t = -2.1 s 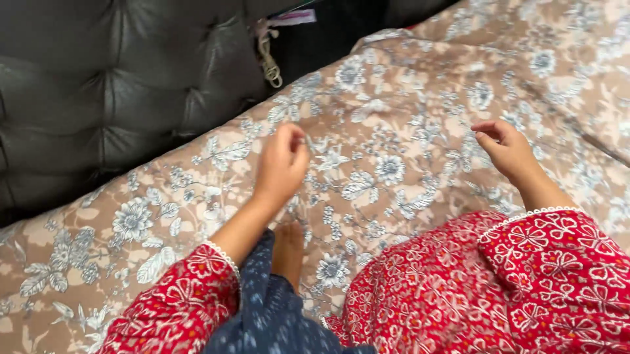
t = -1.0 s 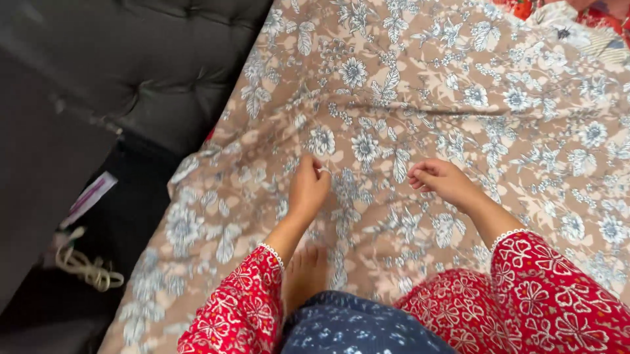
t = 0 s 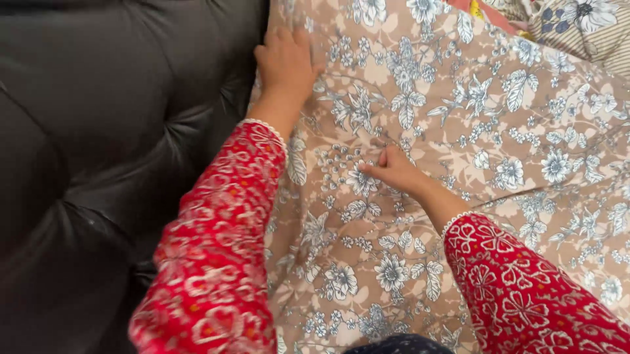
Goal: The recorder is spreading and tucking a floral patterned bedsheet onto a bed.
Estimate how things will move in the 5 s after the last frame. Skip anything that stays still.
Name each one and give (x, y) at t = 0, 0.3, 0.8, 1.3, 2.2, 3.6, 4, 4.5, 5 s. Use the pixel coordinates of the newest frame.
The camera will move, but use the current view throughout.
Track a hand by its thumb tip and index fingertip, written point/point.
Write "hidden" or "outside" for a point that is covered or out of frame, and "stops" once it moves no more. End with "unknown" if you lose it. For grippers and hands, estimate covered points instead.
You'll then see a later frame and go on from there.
tan floral bedsheet: (413, 167) (418, 168) (424, 142) (386, 180) (289, 118) (288, 322) (318, 313) (324, 301) (313, 313)
left hand: (311, 50)/(294, 32) (302, 40)/(301, 38) (258, 14)/(257, 14) (197, 81)/(192, 76) (175, 153)/(168, 137) outside outside outside outside
right hand: (361, 168)/(384, 163) (363, 166)/(381, 168) (366, 155)/(365, 161) (375, 137)/(400, 132) (387, 120)/(399, 122) (294, 118)/(290, 106) (314, 169)/(305, 149) (347, 165)/(338, 142) (315, 147)/(311, 127)

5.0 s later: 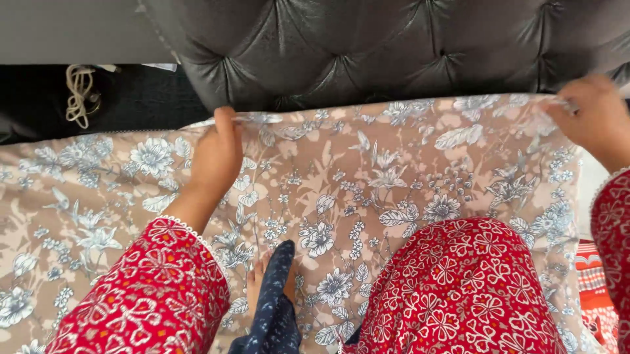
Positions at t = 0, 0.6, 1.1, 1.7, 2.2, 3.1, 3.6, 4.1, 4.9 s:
tan floral bedsheet: (315, 197) (314, 207) (313, 211) (313, 221) (320, 225) (318, 219) (311, 221) (299, 230) (289, 226)
left hand: (237, 129)/(227, 119) (270, 149)/(255, 127) (269, 146)/(260, 135) (262, 129)/(251, 149) (252, 145)/(230, 156) (260, 173)/(257, 151) (258, 157)/(235, 147) (222, 169)/(200, 154) (213, 169)/(185, 152)
right hand: (545, 110)/(561, 102) (492, 164)/(498, 124) (528, 172)/(530, 143) (527, 171)/(525, 152) (506, 165)/(523, 144) (413, 164)/(418, 149) (425, 157)/(449, 147) (516, 149)/(522, 146) (529, 137)/(534, 135)

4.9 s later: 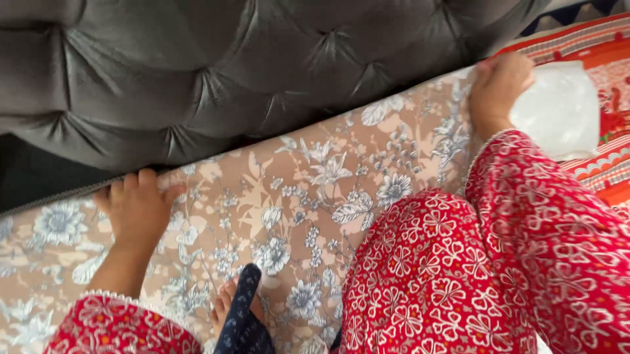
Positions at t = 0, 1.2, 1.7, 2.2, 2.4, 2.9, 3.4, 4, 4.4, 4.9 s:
tan floral bedsheet: (276, 226) (299, 230) (319, 232) (227, 236) (202, 249) (198, 254) (188, 277) (195, 278) (181, 273) (164, 247)
left hand: (185, 191)/(152, 182) (285, 209)/(283, 172) (315, 198)/(313, 162) (312, 187)/(309, 153) (275, 191)/(258, 159) (274, 178)/(250, 149) (269, 163)/(242, 134) (263, 145)/(244, 116) (220, 134)/(188, 109) (195, 156)/(156, 135)
right hand: (491, 71)/(495, 68) (482, 111)/(508, 83) (484, 91)/(527, 69) (506, 68)/(544, 47) (474, 83)/(482, 59) (293, 172)/(271, 146) (308, 151)/(287, 123) (277, 147)/(257, 113) (276, 156)/(255, 122) (264, 170)/(252, 134)

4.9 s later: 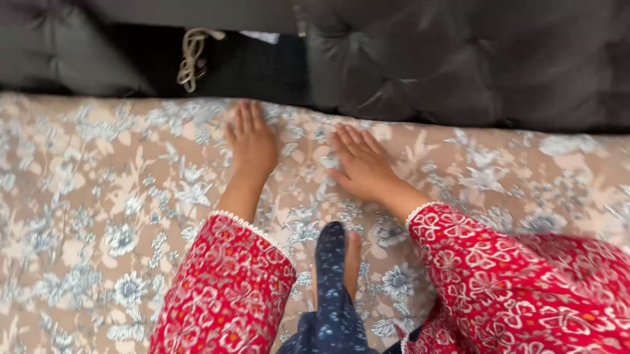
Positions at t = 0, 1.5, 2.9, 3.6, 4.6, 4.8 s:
tan floral bedsheet: (207, 197) (291, 279) stops
right hand: (332, 172)/(336, 135) outside outside outside outside outside

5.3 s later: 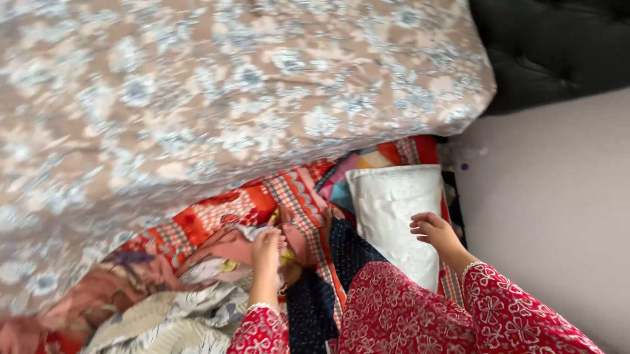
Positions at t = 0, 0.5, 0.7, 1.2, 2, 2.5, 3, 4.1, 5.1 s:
tan floral bedsheet: (226, 98) (226, 98) (321, 41) (280, 80) (273, 113) (312, 77) (352, 83) (360, 93) (345, 80)
left hand: (277, 231)/(280, 231) (340, 119)/(327, 105) (351, 122)/(340, 103) (339, 171)/(332, 157) (321, 188)/(323, 185) (355, 171)/(349, 169) (346, 155)/(346, 146) (341, 150)/(340, 139) (323, 155)/(323, 155)
right hand: (420, 221)/(413, 219) (478, 119)/(484, 113) (471, 111)/(469, 111) (466, 136)/(463, 135) (459, 142)/(457, 139) (464, 139)/(460, 133) (468, 125)/(466, 113) (458, 119)/(462, 123) (449, 117)/(451, 118)

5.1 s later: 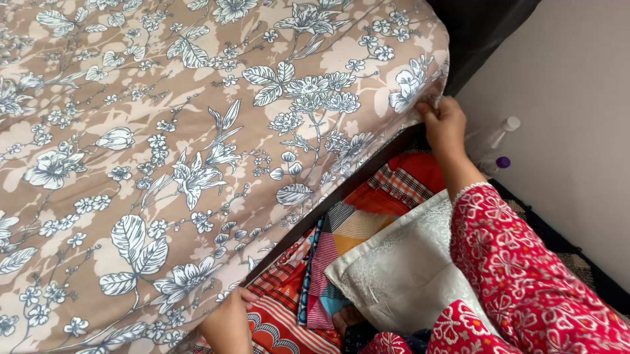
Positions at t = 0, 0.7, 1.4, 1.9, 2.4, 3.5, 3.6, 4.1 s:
tan floral bedsheet: (187, 148) (118, 155) (128, 160) (114, 161) (145, 122) (67, 228) (43, 270) outside
left hand: (238, 292)/(240, 291) (326, 258)/(308, 231) (295, 248)/(298, 237) (301, 257)/(294, 231) (295, 248)/(281, 227) (277, 285)/(253, 260) (267, 306)/(245, 282) outside
right hand: (421, 106)/(426, 106) (429, 112)/(434, 104) (435, 110)/(436, 101) (453, 118)/(470, 110) (432, 118)/(410, 107) (349, 202)/(329, 190) (341, 219)/(324, 205) outside

